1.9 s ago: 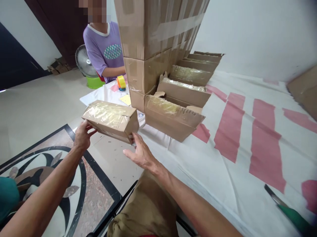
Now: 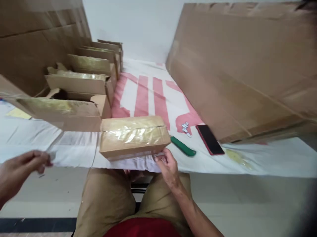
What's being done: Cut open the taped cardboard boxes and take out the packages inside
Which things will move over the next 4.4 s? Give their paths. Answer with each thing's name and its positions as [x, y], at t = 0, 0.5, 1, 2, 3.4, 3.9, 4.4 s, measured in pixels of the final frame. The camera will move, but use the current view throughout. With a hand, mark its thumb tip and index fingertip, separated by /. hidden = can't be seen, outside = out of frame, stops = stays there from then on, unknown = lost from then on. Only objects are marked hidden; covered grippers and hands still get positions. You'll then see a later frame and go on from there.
small white sticker: [112, 154] [167, 185] [174, 179] [171, 178] [177, 183] [174, 180] [178, 182]
right hand: [156, 157]/[156, 148] [172, 165]/[165, 164] [177, 176]/[177, 179] [178, 179]/[176, 178] [195, 171]/[192, 173] [188, 173]/[187, 178] [179, 178]/[180, 182]

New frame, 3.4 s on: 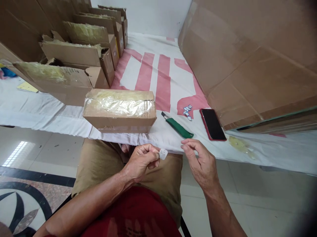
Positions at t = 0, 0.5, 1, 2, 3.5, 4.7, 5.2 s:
taped cardboard box: [120, 111] [120, 111] [120, 111] [120, 111] [135, 112] [147, 119] [147, 119]
green utility knife: [178, 126] [178, 126] [178, 126] [178, 126] [178, 126] [184, 130] [185, 130]
small white sticker: [163, 153] [161, 152] [164, 154] [197, 112] [193, 116] stops
open cardboard box: [63, 80] [63, 80] [63, 80] [63, 80] [63, 80] [79, 79] [83, 68]
open cardboard box: [78, 57] [78, 57] [78, 57] [78, 57] [78, 57] [86, 55] [89, 46]
open cardboard box: [91, 37] [91, 37] [91, 37] [91, 37] [91, 37] [95, 36] [98, 29]
open cardboard box: [100, 23] [100, 23] [100, 23] [100, 23] [100, 23] [101, 22] [104, 17]
open cardboard box: [110, 14] [110, 14] [110, 14] [110, 14] [110, 14] [110, 11] [112, 6]
left hand: [161, 154]/[155, 156] [160, 154]/[155, 157] [164, 155]/[159, 158] [146, 159]/[147, 165] [107, 116]/[106, 107] [99, 93]/[80, 85] unknown
right hand: [185, 146]/[182, 147] [176, 145]/[174, 150] [166, 149]/[166, 153] [197, 116]/[192, 117] [159, 134]/[159, 122] [183, 132]/[184, 127] [183, 133]/[185, 127]

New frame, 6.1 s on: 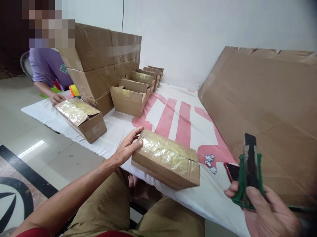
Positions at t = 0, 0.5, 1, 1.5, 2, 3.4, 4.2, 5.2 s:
taped cardboard box: [165, 160] [167, 162] [168, 162] [168, 163] [163, 160] [165, 163] [166, 166] [169, 168]
green utility knife: [250, 172] [170, 149] [166, 147] [170, 148] hidden [212, 199] stops
left hand: [143, 141]/[143, 129] [141, 143]/[143, 132] [141, 144]/[143, 133] [139, 147]/[143, 134] [138, 147]/[142, 134] [140, 158]/[133, 158] [136, 162]/[132, 163] [138, 161]/[135, 159]
right hand: [244, 184]/[239, 181] [177, 156]/[170, 146] [173, 152]/[164, 143] [177, 152]/[168, 149] unknown

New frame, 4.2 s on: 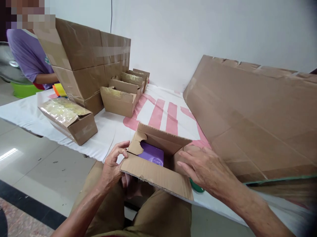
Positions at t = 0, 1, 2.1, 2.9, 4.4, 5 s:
taped cardboard box: [158, 161] [160, 162] [168, 158] [168, 158] [168, 158] [165, 155]
purple tissue pack: [152, 155] [154, 152] [130, 142] [116, 112] [112, 111] [112, 111]
left hand: [130, 159]/[126, 160] [132, 158]/[129, 156] [105, 151]/[108, 120] [117, 123]/[110, 115] [95, 128]/[95, 120] [147, 150]/[144, 121]
right hand: [179, 160]/[183, 164] [168, 152]/[166, 158] [158, 152]/[156, 114] [120, 113]/[123, 104] [217, 159]/[212, 156] [188, 175]/[195, 140]

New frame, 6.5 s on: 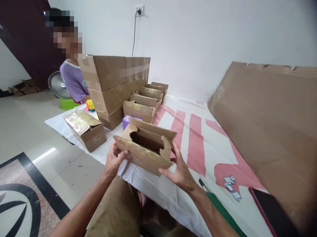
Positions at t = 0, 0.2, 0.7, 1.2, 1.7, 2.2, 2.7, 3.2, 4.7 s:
taped cardboard box: [145, 146] [132, 133] [127, 130] [133, 123] [135, 120] [137, 116] stops
taped cardboard box: [85, 130] [85, 130] [85, 130] [85, 130] [85, 130] [85, 130] [89, 128] [114, 145] [170, 171]
green utility knife: [220, 207] [220, 207] [220, 207] [220, 207] [220, 207] [220, 207] [220, 207] [220, 207] [198, 167]
open cardboard box: [139, 111] [139, 111] [139, 109] [143, 108] [142, 106] stops
left hand: [128, 148]/[123, 137] [120, 135]/[111, 128] [131, 143]/[116, 133] [137, 134]/[124, 124] unknown
right hand: [159, 167]/[173, 140] [144, 147]/[156, 125] [148, 145]/[157, 132] [155, 147]/[158, 137] [156, 147]/[160, 137] [154, 145]/[155, 139] [114, 143]/[115, 131] [137, 152]/[138, 135] [193, 171]/[187, 163]

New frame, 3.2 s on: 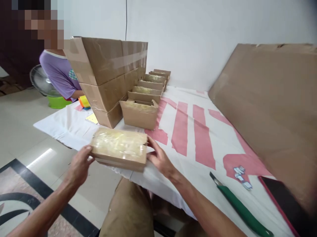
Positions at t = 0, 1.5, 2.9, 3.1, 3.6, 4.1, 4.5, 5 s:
taped cardboard box: [119, 149] [187, 173] [189, 172] [186, 173] [179, 172] [182, 170] [179, 170] [178, 169]
green utility knife: [239, 206] [228, 172] [215, 155] [185, 156] [170, 156] [195, 160] [228, 171] [284, 193]
left hand: [92, 147]/[94, 147] [158, 162]/[153, 138] [157, 165]/[154, 140] [157, 165]/[154, 140] [157, 165]/[155, 140] [156, 165]/[154, 141] [156, 164]/[154, 141] [158, 161]/[155, 141]
right hand: [146, 154]/[144, 134] [218, 175]/[206, 164] [205, 156]/[204, 159] [192, 156]/[191, 159] [180, 160]/[183, 162] [203, 165]/[209, 169] [239, 175]/[246, 180] [305, 200]/[280, 198]

